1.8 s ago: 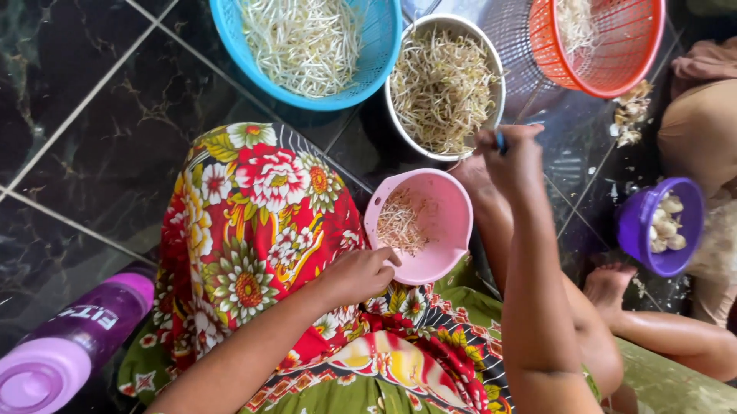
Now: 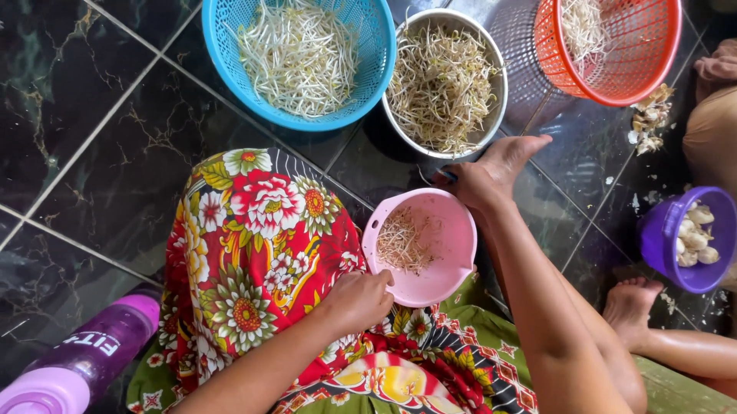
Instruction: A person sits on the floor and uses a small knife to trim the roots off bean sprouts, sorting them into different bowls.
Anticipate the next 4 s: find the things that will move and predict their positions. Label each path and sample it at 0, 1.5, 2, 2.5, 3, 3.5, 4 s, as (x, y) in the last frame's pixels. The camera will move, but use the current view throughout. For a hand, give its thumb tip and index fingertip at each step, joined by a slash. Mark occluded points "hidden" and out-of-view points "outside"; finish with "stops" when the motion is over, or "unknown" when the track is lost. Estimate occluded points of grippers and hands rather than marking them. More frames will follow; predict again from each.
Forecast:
small knife with blue-black handle: (447, 176) (476, 190) (465, 278) (420, 300) (465, 278) (452, 277) hidden
single bean sprout: (424, 178) (455, 179) (437, 250) (400, 275) (403, 275) stops
left hand: (385, 294)/(385, 290) (387, 300)/(385, 299) (391, 287)/(409, 283) (386, 269)/(400, 274) (393, 270)/(394, 284) (393, 273)/(391, 286) (398, 279)/(397, 288)
right hand: (448, 167)/(443, 162) (528, 164)/(500, 155) (436, 279)/(434, 273) (394, 301)/(393, 300) (437, 270)/(437, 261) (437, 270)/(430, 262) (423, 287)/(409, 264)

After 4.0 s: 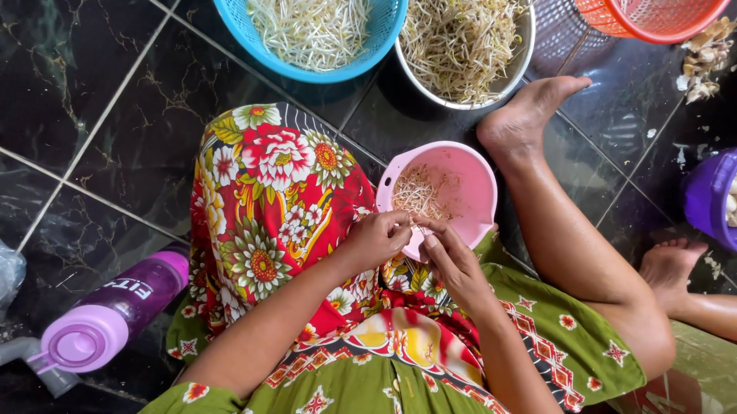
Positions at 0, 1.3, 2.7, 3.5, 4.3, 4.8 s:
small knife with blue-black handle: hidden (428, 258) (436, 136) (467, 96) (506, 133) (514, 128)
right hand: (432, 239)/(417, 217) (399, 261)/(398, 261) (422, 140)/(427, 140) (436, 86)/(437, 82) (478, 123)/(480, 108) (481, 129)/(486, 120)

